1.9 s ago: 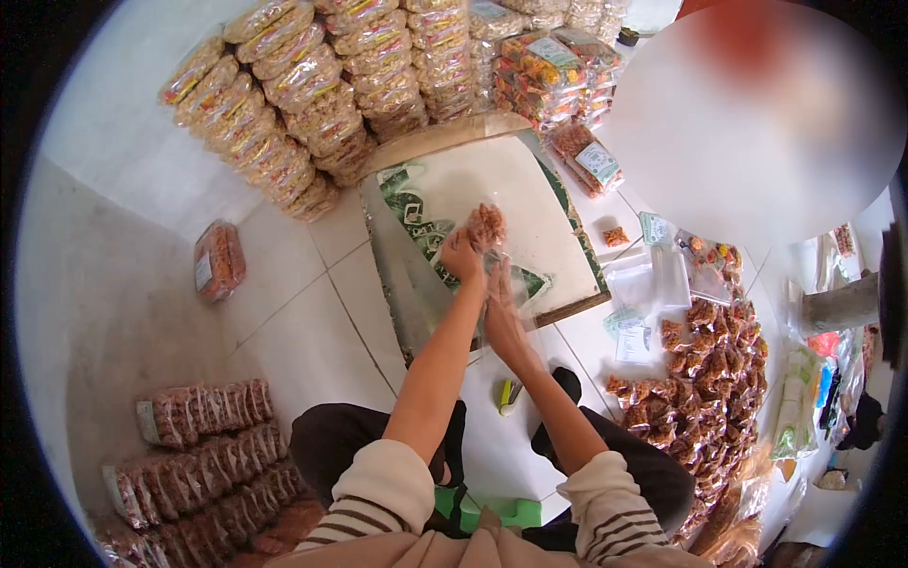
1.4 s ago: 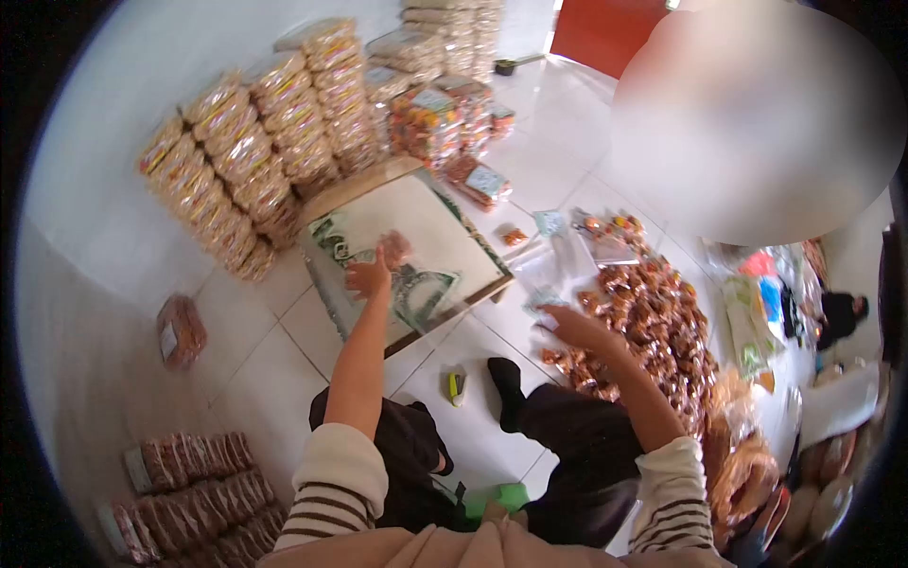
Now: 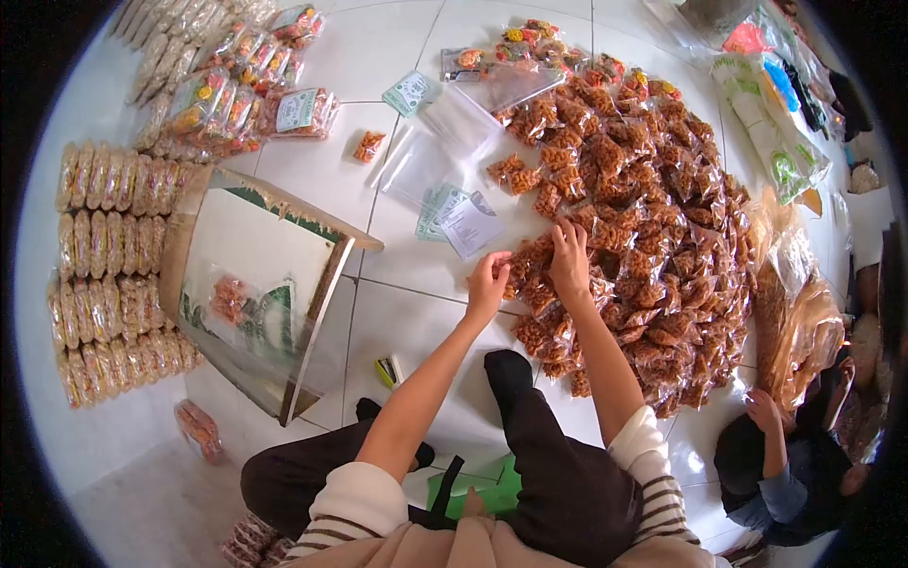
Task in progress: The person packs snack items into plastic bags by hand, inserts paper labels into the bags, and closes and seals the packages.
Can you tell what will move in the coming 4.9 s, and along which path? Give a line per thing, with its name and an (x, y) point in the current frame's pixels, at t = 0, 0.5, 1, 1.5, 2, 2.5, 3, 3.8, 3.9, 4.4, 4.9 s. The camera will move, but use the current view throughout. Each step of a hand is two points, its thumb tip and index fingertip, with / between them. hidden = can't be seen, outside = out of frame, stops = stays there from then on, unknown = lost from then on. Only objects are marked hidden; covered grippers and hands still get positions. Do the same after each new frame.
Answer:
clear plastic bag of snack packets: (248, 310) (248, 310) (248, 310) (248, 310) (248, 310) (248, 310) (252, 330) (268, 293) stops
bunch of small brown snack packets: (531, 266) (499, 246) (464, 235) (261, 354) (213, 404) (359, 386) (319, 397) (251, 357) (249, 354) (235, 339) (223, 344)
left hand: (508, 266)/(509, 254) (476, 233)/(478, 227) (438, 229)/(440, 217) (208, 352)/(219, 303) (192, 408)/(197, 372) (328, 395)/(304, 393) (297, 396)/(288, 401) (235, 326)/(240, 323) (234, 329)/(239, 327) (226, 334)/(235, 332) (227, 342)/(253, 336)
right hand: (561, 247)/(556, 226) (526, 248)/(520, 227) (475, 237)/(482, 219) (279, 379)/(256, 326) (221, 421)/(208, 392) (353, 399)/(375, 372) (309, 406)/(315, 383) (262, 364)/(239, 349) (259, 361)/(234, 346) (240, 352)/(223, 329) (235, 358)/(217, 334)

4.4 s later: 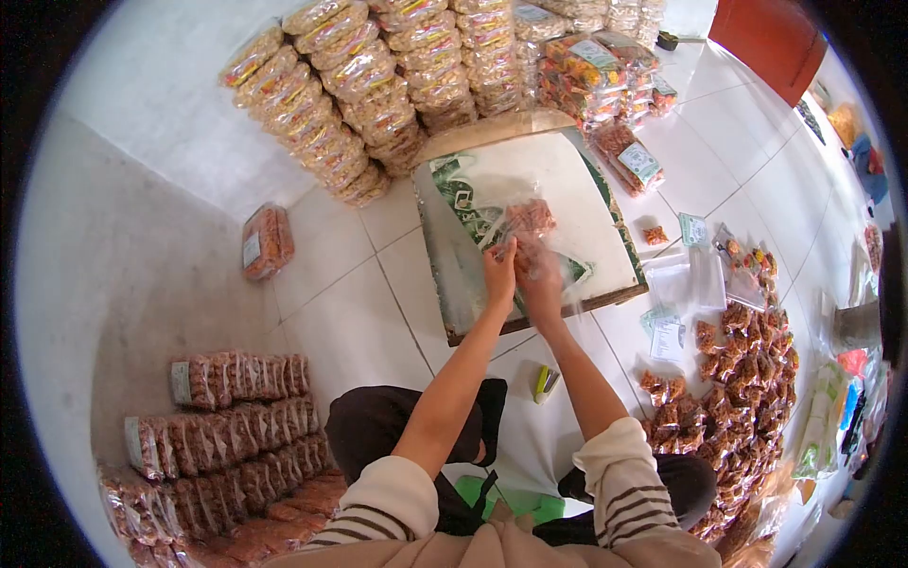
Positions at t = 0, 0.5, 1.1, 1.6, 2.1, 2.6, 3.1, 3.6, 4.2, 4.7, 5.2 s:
bunch of small brown snack packets: (531, 257) (519, 248) (501, 243) hidden hidden hidden hidden hidden hidden hidden hidden
left hand: (512, 241)/(504, 244) (506, 246)/(504, 261) (519, 271)/(514, 270) (514, 223)/(512, 206) (521, 224)/(521, 197) (528, 237)/(539, 209) (480, 206)/(464, 195) (509, 220)/(474, 209) (507, 216)/(474, 208) (702, 351)/(722, 322) (689, 398)/(695, 386)
right hand: (520, 268)/(533, 241) (514, 267)/(526, 238) (522, 268)/(523, 256) (538, 251)/(544, 220) (538, 236)/(541, 214) (540, 225)/(544, 208) (517, 266)/(530, 236) (508, 235)/(524, 222) (528, 313)/(522, 291) (739, 424)/(746, 405) (730, 448)/(734, 439)

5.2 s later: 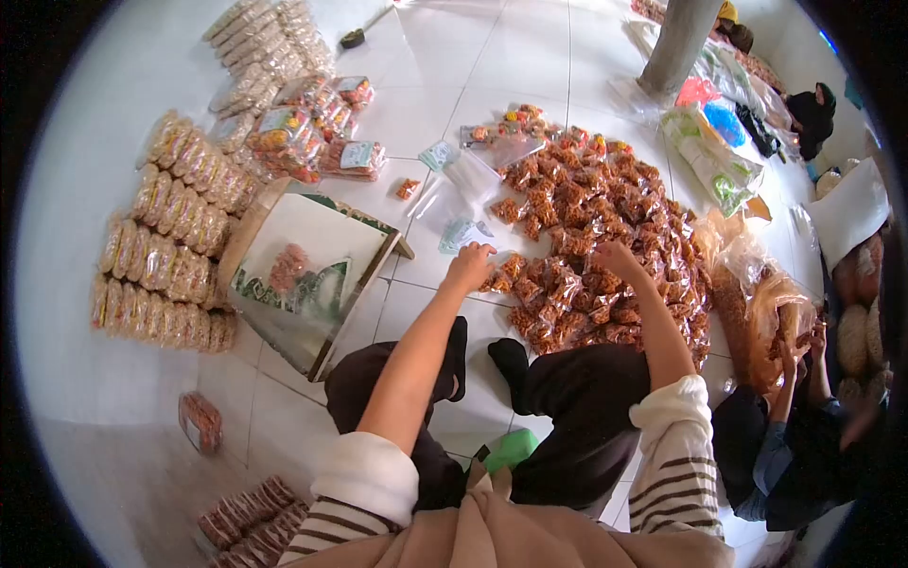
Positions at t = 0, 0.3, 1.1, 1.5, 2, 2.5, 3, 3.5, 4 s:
bunch of small brown snack packets: (502, 274) (504, 271) (492, 261) (477, 265) (485, 246) (478, 255) (457, 280) (446, 273) (454, 247)
left hand: (493, 265)/(491, 252) (487, 276)/(486, 270) (489, 239)/(496, 246) (465, 248)/(467, 248) (474, 229)/(483, 220) (461, 240)/(473, 253) (454, 261)/(446, 262) (445, 255)/(434, 249) (447, 228)/(448, 227)
right hand: (590, 258)/(591, 249) (530, 275)/(529, 264) (496, 254)/(492, 240) (502, 278)/(496, 257) (493, 237)/(488, 244) (478, 247)/(490, 232) (493, 273)/(488, 257) (478, 272)/(467, 250) (461, 232)/(468, 223)

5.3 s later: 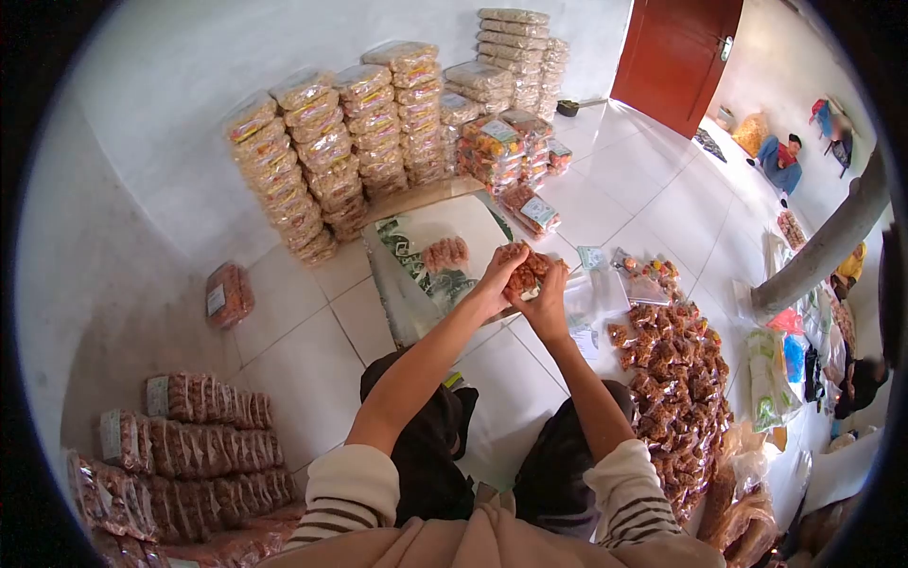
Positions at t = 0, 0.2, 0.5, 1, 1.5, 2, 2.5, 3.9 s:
bunch of small brown snack packets: (528, 273) (531, 276) (548, 281) (516, 371) (494, 348) (468, 305) (452, 276) hidden
left hand: (523, 244)/(525, 249) (519, 250)/(528, 260) (492, 269)/(474, 255) (477, 347)/(474, 338) (485, 332)/(480, 329) (434, 281)/(423, 274) (453, 274)/(432, 263) (616, 342)/(620, 317)
right hand: (509, 292)/(540, 256) (511, 295)/(540, 262) (538, 287)/(561, 279) (511, 376)/(528, 371) (481, 355)/(500, 341) (459, 315)/(476, 295) (451, 299)/(466, 272) (710, 400)/(715, 387)

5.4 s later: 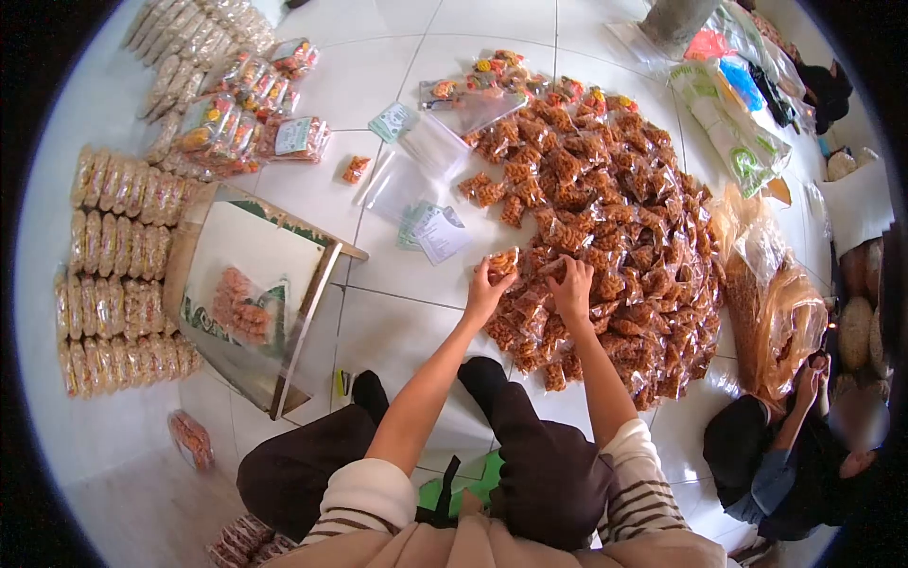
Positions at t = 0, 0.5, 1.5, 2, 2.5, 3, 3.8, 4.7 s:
bunch of small brown snack packets: (502, 266) (493, 250) (290, 350) (358, 386) (298, 358) (267, 326) (275, 319) (264, 299)
left hand: (514, 274)/(500, 259) (472, 251)/(490, 240) (268, 399)/(221, 374) (307, 376)/(290, 356) (286, 367)/(280, 345) (241, 313)/(244, 308) (266, 304)/(269, 302) (246, 301)/(239, 287)
right hand: (551, 278)/(563, 252) (485, 249)/(500, 206) (282, 364)/(295, 335) (349, 394)/(372, 371) (290, 360)/(290, 335) (274, 333)/(263, 311) (267, 321)/(263, 305) (275, 310)/(265, 291)

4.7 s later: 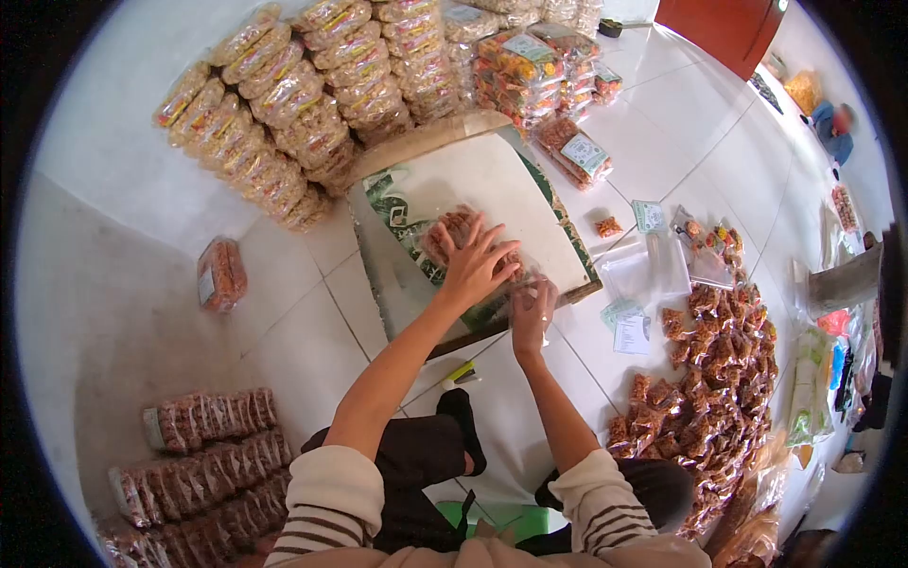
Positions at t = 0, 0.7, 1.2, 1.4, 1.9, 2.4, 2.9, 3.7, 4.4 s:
bunch of small brown snack packets: hidden hidden hidden hidden hidden hidden hidden (647, 424) (648, 395)
left hand: (513, 262)/(515, 244) (505, 248)/(509, 234) (451, 267)/(432, 256) (465, 280)/(446, 269) (469, 249)/(444, 240) (471, 248)/(450, 231) (581, 266)/(581, 245) (644, 419)/(648, 409) (650, 379)/(650, 386)
right hand: (519, 290)/(530, 270) (520, 294)/(521, 283) (499, 299)/(497, 287) (484, 305)/(479, 291) (490, 291)/(493, 279) (489, 287)/(489, 276) (594, 402)/(590, 392) (655, 435)/(657, 432) (655, 391)/(655, 385)

